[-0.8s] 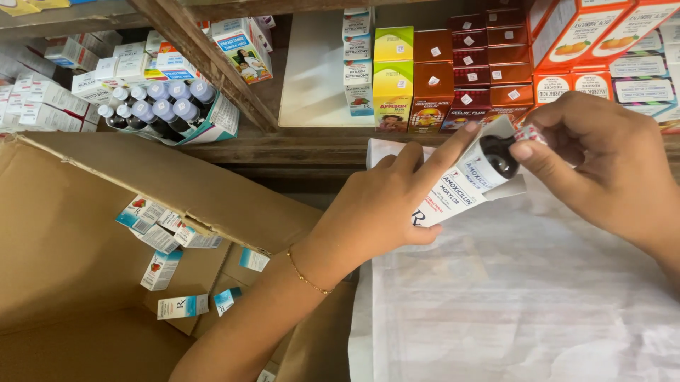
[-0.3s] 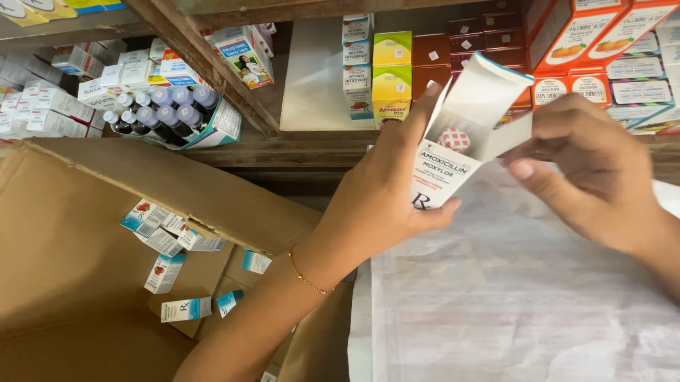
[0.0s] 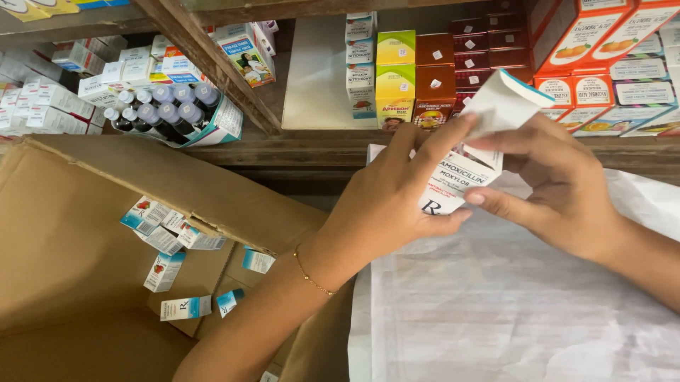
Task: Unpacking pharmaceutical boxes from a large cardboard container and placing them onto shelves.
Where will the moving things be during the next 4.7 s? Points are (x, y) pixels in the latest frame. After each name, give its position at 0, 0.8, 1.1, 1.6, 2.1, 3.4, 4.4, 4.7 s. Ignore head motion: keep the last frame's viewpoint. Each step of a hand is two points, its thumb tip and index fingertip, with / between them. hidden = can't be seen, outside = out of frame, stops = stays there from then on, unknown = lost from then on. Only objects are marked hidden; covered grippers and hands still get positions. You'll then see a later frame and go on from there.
white and teal Amoxicillin Moxylor box: (455, 180) (457, 186) (459, 184) (478, 190) (443, 162) (370, 79) stops
left hand: (467, 219)/(463, 111) (456, 213)/(466, 125) (458, 217)/(478, 122) (477, 234)/(471, 127) (430, 138)/(439, 77) (357, 109)/(351, 79) (363, 110)/(363, 74) (361, 108)/(362, 71)
right hand: (479, 199)/(477, 145) (506, 171)/(523, 150) (493, 197)/(510, 161) (506, 223)/(504, 119) (469, 171)/(448, 99) (372, 108)/(373, 71) (372, 105)/(380, 70) (373, 105)/(383, 66)

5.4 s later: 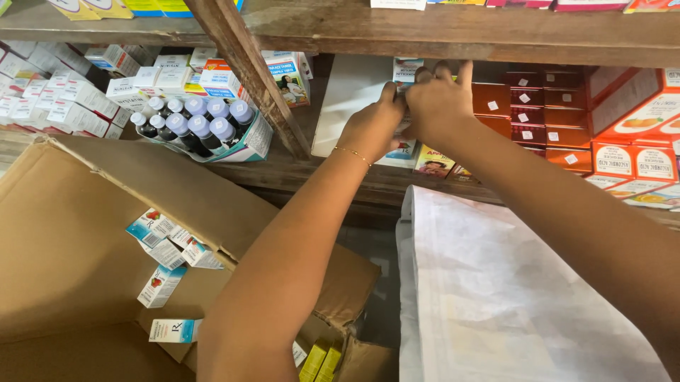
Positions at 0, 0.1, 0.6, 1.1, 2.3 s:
white and teal Amoxicillin Moxylor box: (405, 119) (404, 118) (393, 129) (390, 121) (390, 121)
white and teal Amoxicillin Moxylor box: (260, 290) (260, 290) (260, 290) (260, 290) (571, 234)
left hand: (393, 144)/(400, 107) (392, 145)/(400, 107) (231, 263)/(271, 221) (287, 289)/(253, 275) (543, 316)/(585, 152)
right hand: (407, 141)/(415, 108) (408, 141)/(414, 108) (393, 151)/(394, 119) (470, 219)/(451, 189) (602, 259)/(554, 207)

